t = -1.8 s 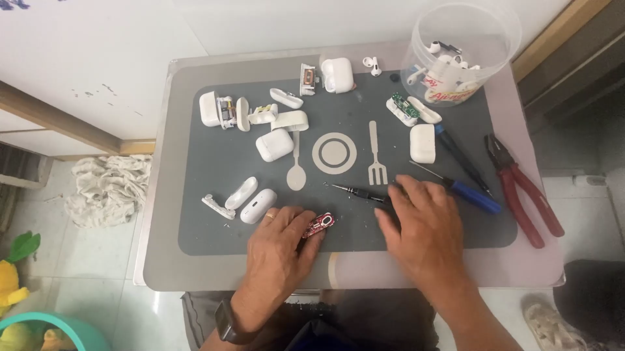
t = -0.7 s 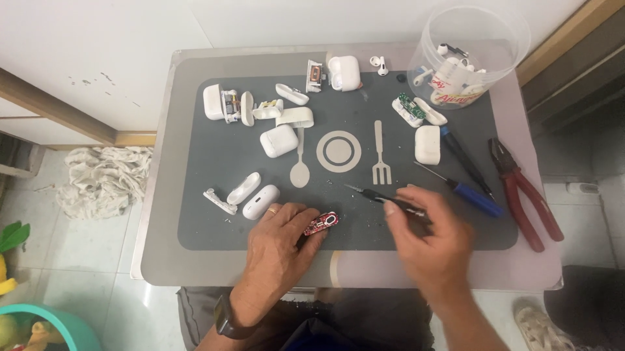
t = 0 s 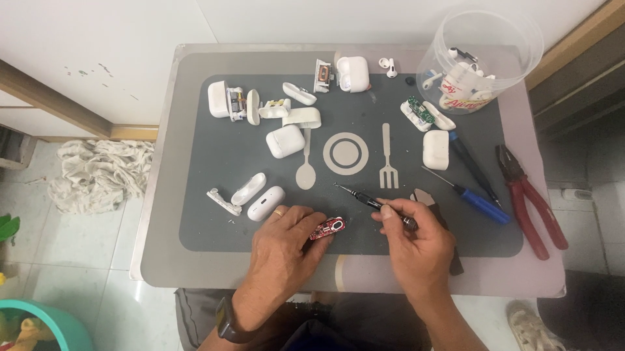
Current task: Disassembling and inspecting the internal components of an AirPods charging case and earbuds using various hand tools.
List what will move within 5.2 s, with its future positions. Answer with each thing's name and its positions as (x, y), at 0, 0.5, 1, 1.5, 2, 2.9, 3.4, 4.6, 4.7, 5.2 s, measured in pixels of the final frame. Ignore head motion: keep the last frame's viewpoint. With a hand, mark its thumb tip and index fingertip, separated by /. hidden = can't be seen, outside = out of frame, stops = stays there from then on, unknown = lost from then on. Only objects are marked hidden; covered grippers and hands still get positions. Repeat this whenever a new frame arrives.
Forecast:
black precision screwdriver: (377, 205) (385, 216) (398, 253) (388, 249) (382, 245) (379, 249) (385, 244) (394, 251) stops
left hand: (330, 230)/(326, 219) (330, 230)/(327, 219) (331, 229)/(328, 221) (331, 231)/(327, 219) (331, 229)/(328, 221) (334, 235)/(325, 214) (341, 225)/(336, 218) (346, 238)/(337, 223) (343, 237)/(337, 225) (337, 236)/(336, 233)
right hand: (385, 211)/(382, 203) (398, 221)/(395, 217) (412, 251)/(416, 243) (397, 245)/(394, 240) (391, 243)/(388, 239) (382, 256)/(387, 244) (386, 248)/(391, 234) (407, 255)/(416, 231) stops

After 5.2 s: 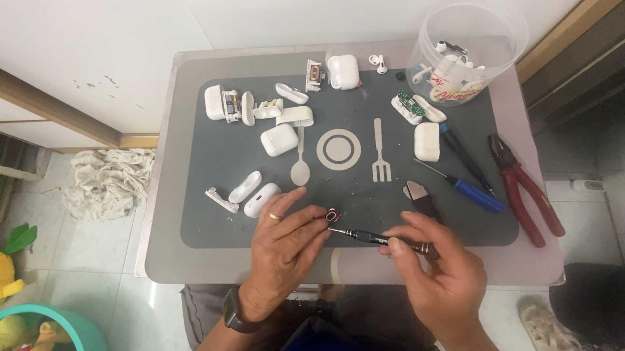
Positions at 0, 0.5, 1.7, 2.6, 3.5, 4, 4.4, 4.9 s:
black precision screwdriver: (381, 240) (349, 231) (324, 231) (337, 224) (361, 220) (361, 218) (357, 218) hidden
red circuit board assembly on white frame: (330, 216) (315, 220) stops
left hand: (329, 228)/(328, 225) (273, 213)/(289, 225) (273, 210)/(285, 228) (253, 203)/(284, 209) (317, 221)/(320, 214) (321, 222)/(319, 217) (321, 222)/(320, 217) (320, 224)/(319, 211)
right hand: (395, 243)/(403, 218) (367, 237)/(376, 210) (328, 235)/(341, 207) (339, 233)/(354, 199) (365, 217)/(349, 193) (365, 216)/(347, 189) (361, 216)/(342, 191) (342, 210)/(318, 198)

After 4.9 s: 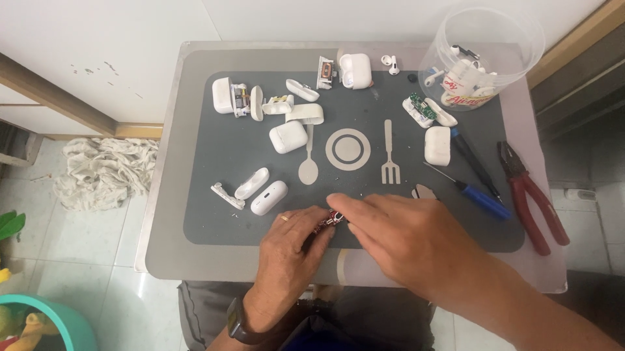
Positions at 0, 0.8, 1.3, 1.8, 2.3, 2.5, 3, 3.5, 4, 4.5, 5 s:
black precision screwdriver: hidden hidden hidden hidden hidden hidden hidden hidden hidden (353, 262) (340, 262)
left hand: (330, 226)/(331, 214) (329, 227)/(328, 213) (329, 226)/(328, 211) (328, 225)/(329, 211) (330, 225)/(328, 211) (330, 224)/(330, 213) (331, 225)/(331, 214) (331, 224)/(332, 213) (326, 227)/(332, 212) (315, 224)/(316, 207) (310, 222)/(321, 215)
right hand: (358, 215)/(336, 202) (349, 212)/(324, 187) (346, 213)/(333, 177) (342, 204)/(335, 194) (355, 212)/(327, 181) (347, 210)/(344, 183) (350, 216)/(332, 176) (353, 197)/(343, 198) (353, 191)/(331, 175) (354, 229)/(348, 213) (339, 229)/(325, 227)

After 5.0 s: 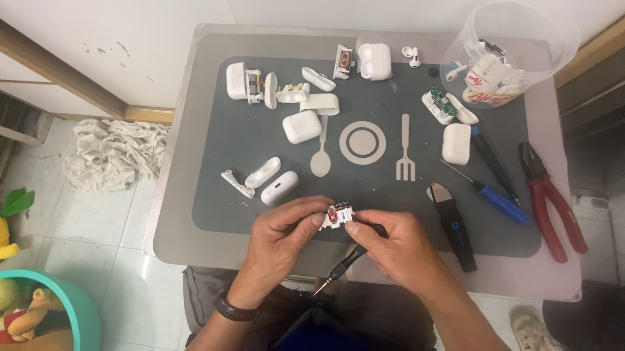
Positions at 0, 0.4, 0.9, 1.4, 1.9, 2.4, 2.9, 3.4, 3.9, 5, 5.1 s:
black precision screwdriver: (350, 259) (350, 259) (349, 259) (348, 261) (347, 261) (347, 261) (378, 247) (410, 232) (421, 206) (397, 176) (395, 176)
left hand: (322, 217)/(334, 210) (322, 219)/(333, 212) (322, 222)/(334, 213) (323, 224)/(335, 217) (324, 227)/(335, 219) (324, 227)/(336, 219) (336, 237)/(330, 205) (333, 226)/(333, 211) (319, 236)/(315, 212) (326, 231)/(322, 216) (326, 230)/(321, 217)
right hand: (350, 226)/(335, 222) (352, 228)/(337, 219) (353, 231)/(341, 217) (353, 231)/(341, 216) (354, 232)/(341, 215) (353, 232)/(339, 216) (355, 230)/(343, 210) (448, 205)/(431, 204) (443, 212)/(448, 176) (396, 171)/(419, 140) (393, 172)/(415, 140)

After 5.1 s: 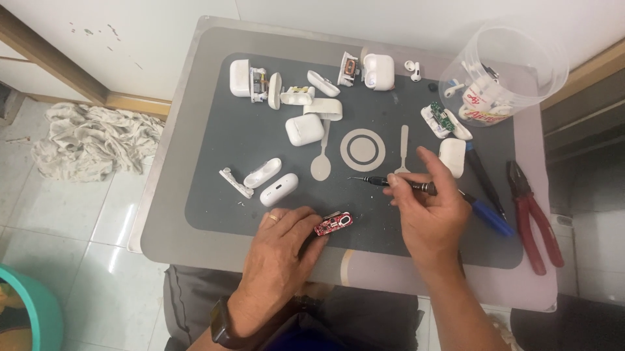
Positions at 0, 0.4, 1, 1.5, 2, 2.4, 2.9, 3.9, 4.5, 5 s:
black precision screwdriver: (396, 183) (400, 191) (379, 245) (377, 249) (373, 250) (373, 251) (342, 239) hidden hidden hidden
red circuit board assembly on white frame: (334, 223) (333, 223) (332, 223) (333, 223) (332, 223) (333, 223) (326, 228) (315, 233) (326, 218) hidden
left hand: (325, 233)/(321, 219) (325, 234)/(322, 222) (326, 233)/(322, 221) (327, 233)/(321, 222) (327, 235)/(322, 222) (327, 235)/(322, 222) (327, 234)/(322, 221) (314, 235)/(317, 230) (303, 236)/(315, 229) (313, 231)/(309, 238)
right hand: (394, 179)/(418, 150) (403, 187)/(430, 158) (383, 247)/(410, 208) (378, 250)/(400, 219) (372, 251)/(390, 224) (370, 254)/(385, 226) (337, 240)/(331, 215) (308, 236)/(306, 218) (304, 243)/(295, 219) (325, 249)/(278, 227)

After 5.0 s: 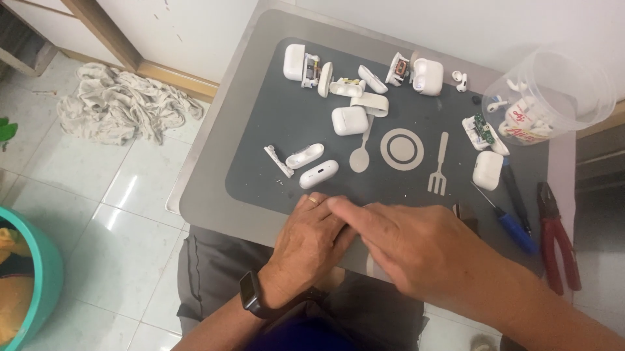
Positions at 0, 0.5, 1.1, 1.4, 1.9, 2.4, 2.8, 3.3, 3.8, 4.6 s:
red circuit board assembly on white frame: hidden hidden (365, 208) (355, 220) (365, 211) (366, 205) (367, 209) (368, 206) (355, 219) (354, 220)
left hand: (354, 217)/(349, 223) (357, 218)/(350, 218) (358, 218)/(355, 215) (354, 216)/(353, 213) (353, 215)/(353, 211) (347, 213)/(346, 215) (342, 216)/(347, 218) (354, 214)/(348, 219) (347, 214)/(351, 216) (354, 217)/(353, 215)
right hand: (373, 233)/(335, 203) (358, 232)/(336, 199) (363, 226)/(341, 209) (358, 223)/(354, 203) (363, 224)/(338, 220) (367, 228)/(332, 208) (347, 224)/(340, 208) (369, 221)/(344, 198) (352, 217)/(348, 192) (373, 214)/(345, 194)

